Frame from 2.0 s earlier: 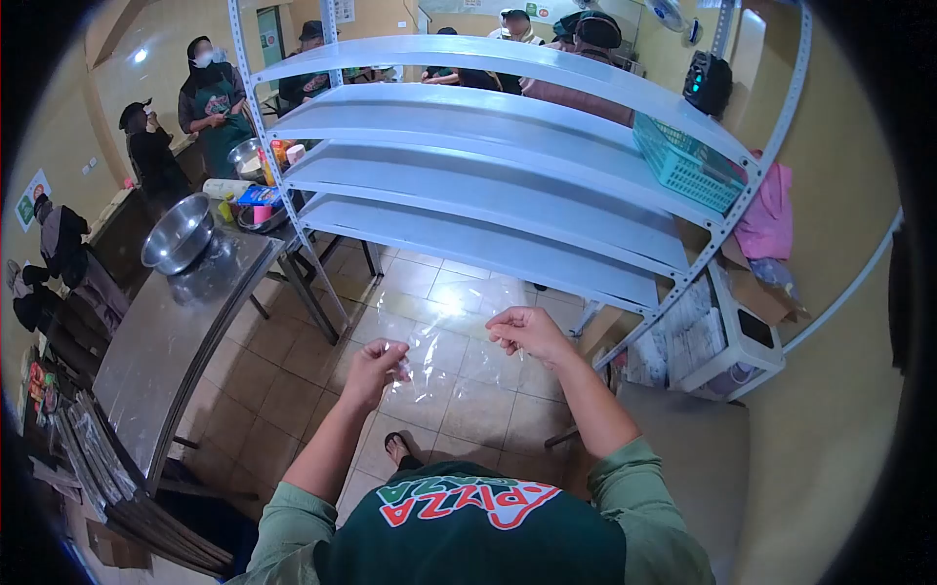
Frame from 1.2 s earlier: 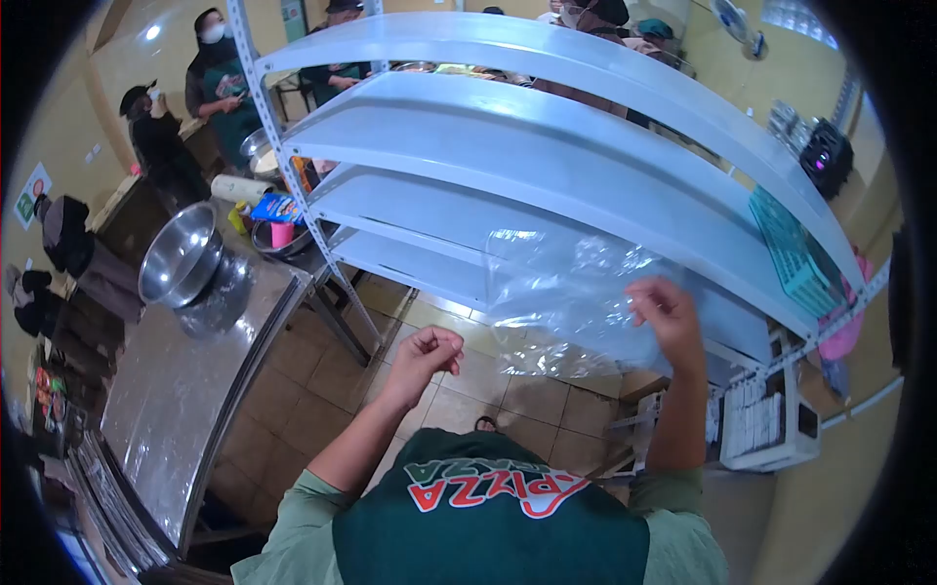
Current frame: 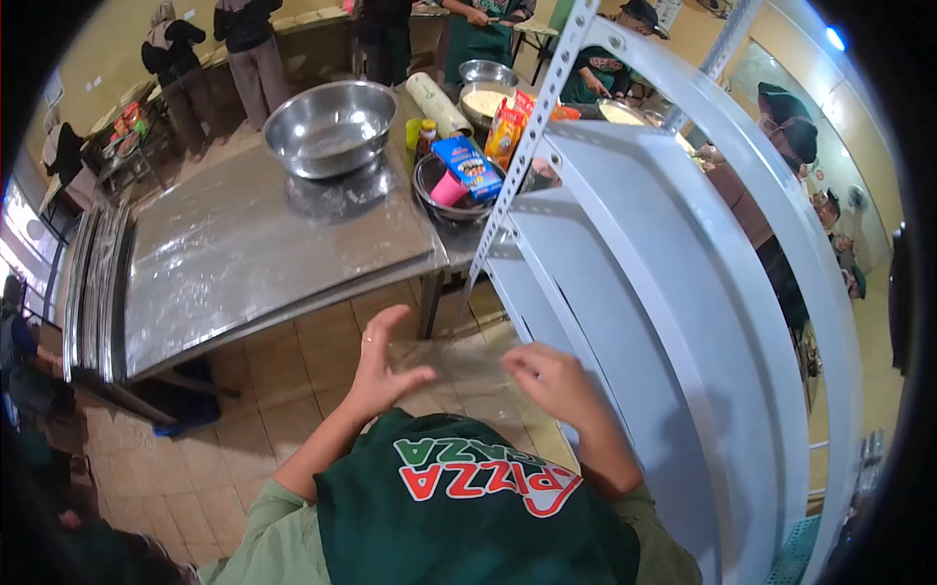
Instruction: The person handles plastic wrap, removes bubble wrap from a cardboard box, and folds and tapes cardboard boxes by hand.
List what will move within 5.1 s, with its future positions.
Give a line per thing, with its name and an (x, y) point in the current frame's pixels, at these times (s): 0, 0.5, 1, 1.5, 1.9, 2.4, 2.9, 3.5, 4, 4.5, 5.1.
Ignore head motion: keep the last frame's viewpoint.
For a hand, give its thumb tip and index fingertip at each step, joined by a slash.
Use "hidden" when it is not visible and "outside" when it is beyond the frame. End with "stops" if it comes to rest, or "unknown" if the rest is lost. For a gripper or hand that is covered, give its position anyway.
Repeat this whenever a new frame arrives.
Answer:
small clear plastic sheet: (461, 366) (427, 280) (387, 197) (379, 206) (377, 215) stops
left hand: (433, 372)/(407, 313) (390, 275)/(390, 273) (356, 211)/(355, 217) (346, 216)/(340, 222) stops
right hand: (514, 370)/(510, 360) (473, 258)/(471, 251) (507, 197)/(517, 191) (500, 158)/(532, 146) (506, 165)/(517, 162) (503, 168)/(514, 167) stops

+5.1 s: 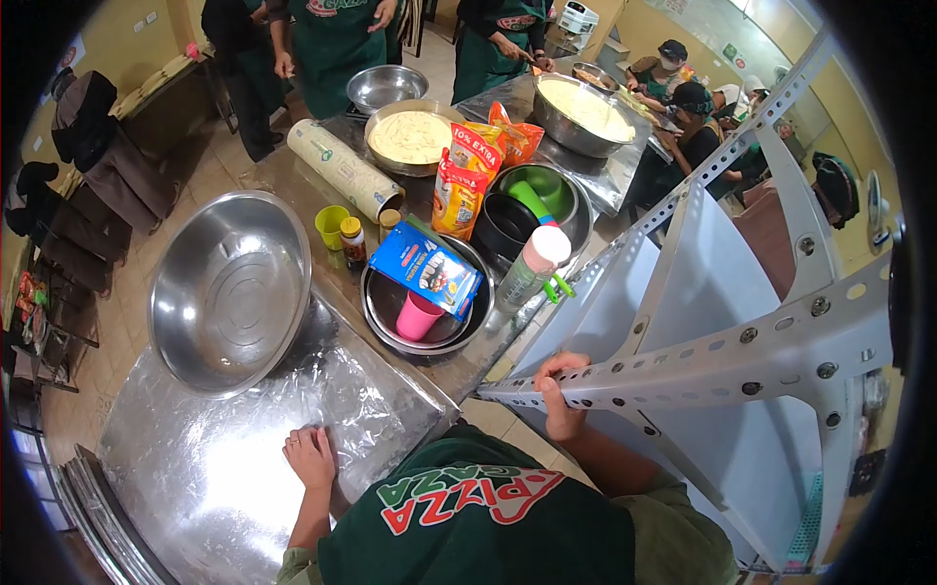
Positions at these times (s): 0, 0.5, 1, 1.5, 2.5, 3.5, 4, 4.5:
small clear plastic sheet: (356, 402) (352, 405) (353, 406) (349, 403) (338, 405) (368, 488) outside outside
left hand: (320, 431)/(315, 435) (321, 431)/(314, 435) (321, 432)/(315, 435) (321, 432)/(314, 435) (321, 433)/(314, 437) (367, 523)/(364, 525) outside outside
right hand: (543, 382)/(552, 369) (540, 381)/(550, 369) (540, 380)/(550, 368) (541, 379)/(551, 366) (546, 377)/(552, 367) (538, 359)/(545, 340) (547, 387)/(579, 361) outside

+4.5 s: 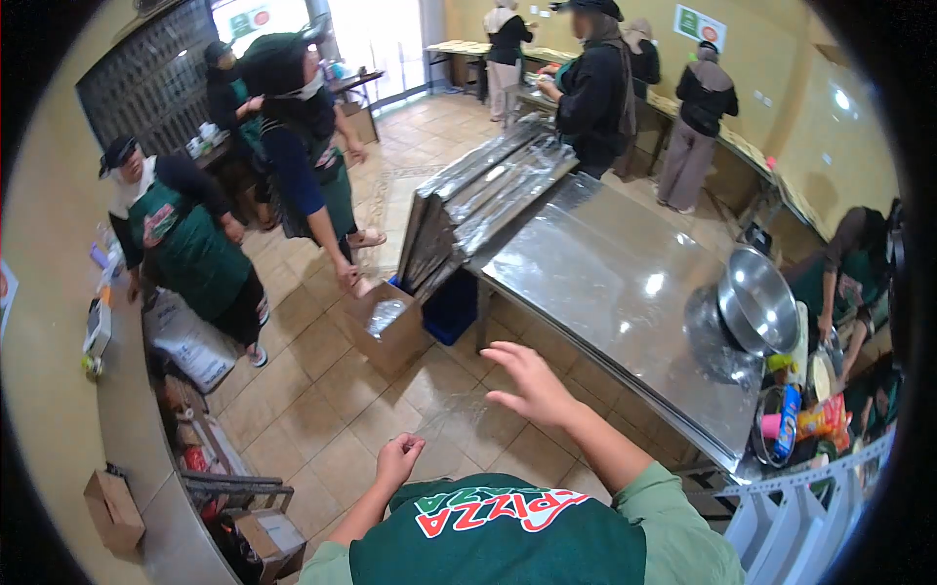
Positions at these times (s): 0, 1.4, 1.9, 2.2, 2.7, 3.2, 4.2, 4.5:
small clear plastic sheet: (451, 417) (237, 497) (210, 514) (157, 462) (128, 445) (123, 443) hidden hidden
left hand: (423, 444)/(420, 445) (240, 523)/(241, 526) (200, 513)/(202, 515) (158, 472)/(160, 476) (126, 503)/(124, 507) (125, 516)/(122, 519) stops
right hand: (498, 397)/(494, 353) (237, 440)/(218, 409) (188, 472)/(175, 461) (147, 433)/(138, 429) (121, 422)/(122, 422) (115, 420)/(116, 420) (78, 468)/(83, 474) (77, 443)/(80, 449)

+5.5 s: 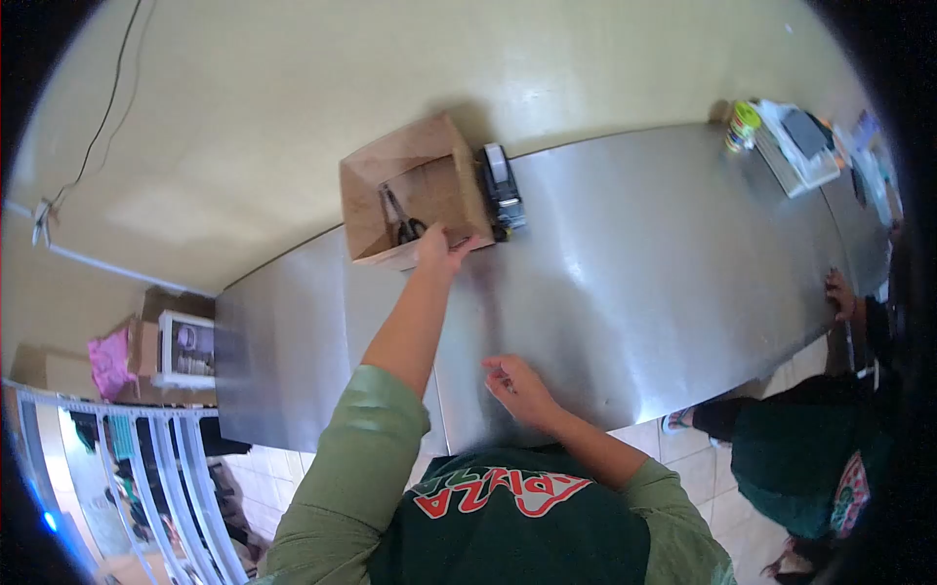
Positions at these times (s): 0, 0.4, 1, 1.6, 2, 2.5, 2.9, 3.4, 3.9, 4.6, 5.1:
small flapless cardboard box: (414, 193) (380, 203) (352, 257) (369, 248) (400, 219) (419, 200) (410, 202) (416, 196) (399, 208) (411, 202) (389, 214)
left hand: (441, 217)/(447, 221) (370, 269)/(383, 262) (325, 319)/(320, 302) (318, 299)/(315, 282) (330, 199)/(334, 181) (392, 165)/(391, 137) (408, 268)/(408, 243) (428, 250)/(425, 226) (346, 287)/(341, 281) (397, 272)/(398, 255) (383, 287)/(379, 273)
right hand: (491, 382)/(487, 362) (546, 360)/(544, 343) (514, 362)/(511, 343) (498, 308)/(499, 276) (527, 337)/(528, 311) (529, 365)/(526, 351) (542, 402)/(539, 392) (491, 414)/(490, 403) (446, 453)/(446, 443) (478, 452)/(476, 442) (503, 442)/(502, 432)

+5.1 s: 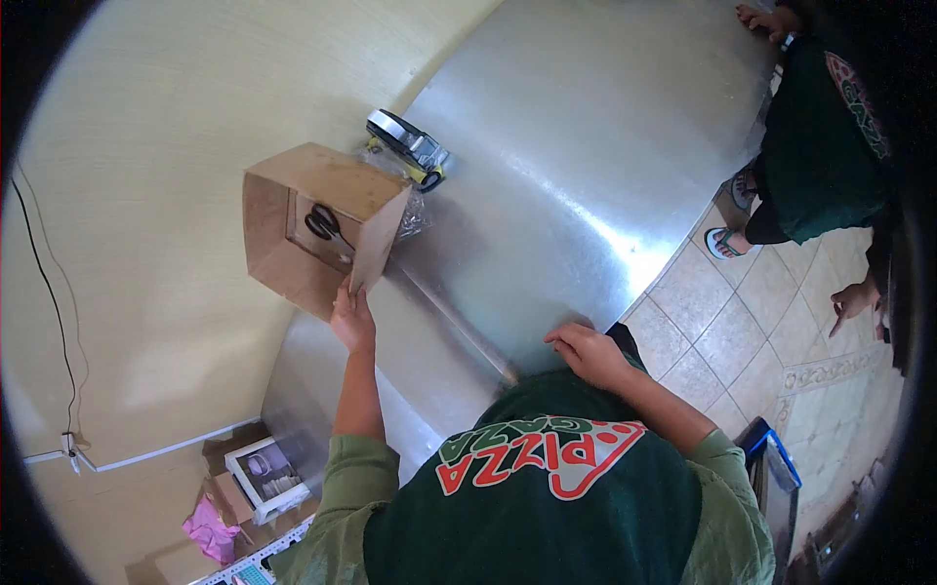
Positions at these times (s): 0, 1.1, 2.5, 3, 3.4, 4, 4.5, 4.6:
small flapless cardboard box: (325, 227) (333, 194) stops
cardboard box with flaps: hidden (698, 480) (719, 486) (712, 479) (748, 479) outside (363, 491) (359, 487)
left hand: (361, 288)/(350, 278) (577, 408)/(598, 388) (687, 428)/(681, 419) (684, 410)/(676, 398) (691, 466)/(692, 449) outside (412, 544)/(380, 529) (412, 535)/(383, 521)
right hand: (560, 347)/(553, 338) (661, 420)/(661, 413) (692, 476)/(691, 476) (687, 470)/(686, 469) (728, 486)/(727, 483) outside (438, 533)/(428, 519) (416, 542)/(412, 519)

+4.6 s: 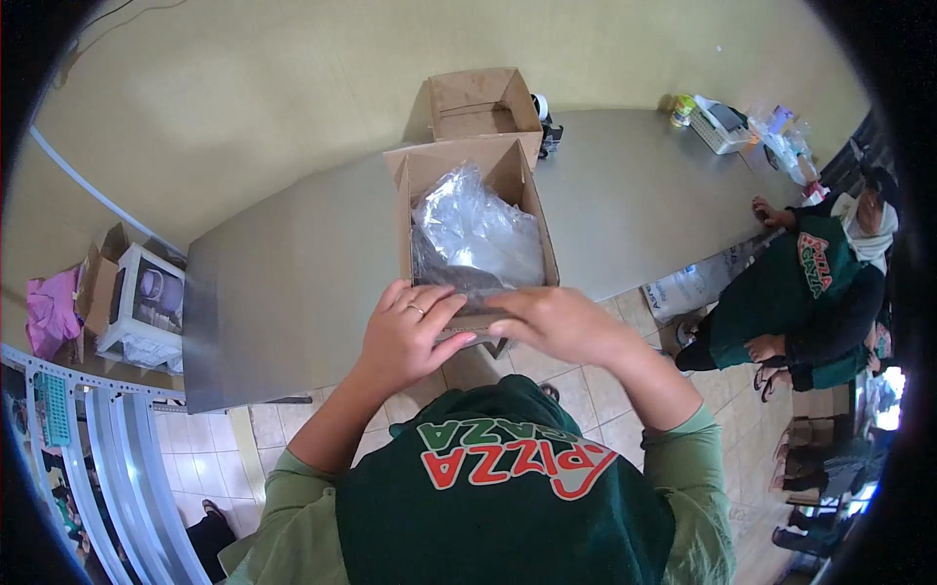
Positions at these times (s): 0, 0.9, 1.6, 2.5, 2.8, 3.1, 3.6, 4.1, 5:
cardboard box with flaps: (474, 234) (475, 214) (463, 210) (472, 205) stops
crumpled clear plastic wrap: (476, 227) (476, 227) (475, 204) (599, 205) (597, 199) (574, 184) (626, 149) stops
crumpled clear plastic wrap: hidden hidden (463, 259) (463, 259) (463, 259) (461, 250) (444, 125) (585, 166) (558, 233)
left hand: (465, 340)/(457, 296) (386, 290)/(376, 257) (487, 300)/(471, 267) (484, 249)/(478, 200) (479, 199)/(446, 167) (462, 216)/(436, 196) (467, 31)/(451, 22) (592, 89)/(554, 66) (520, 160)/(514, 140)
right hand: (501, 326)/(500, 303) (578, 194)/(557, 179) (451, 176)/(434, 172) (693, 205)/(692, 198) (656, 218)/(665, 209) (633, 210)/(640, 193) (659, 157)/(665, 136) (651, 143)/(663, 120) (570, 204)/(575, 182)

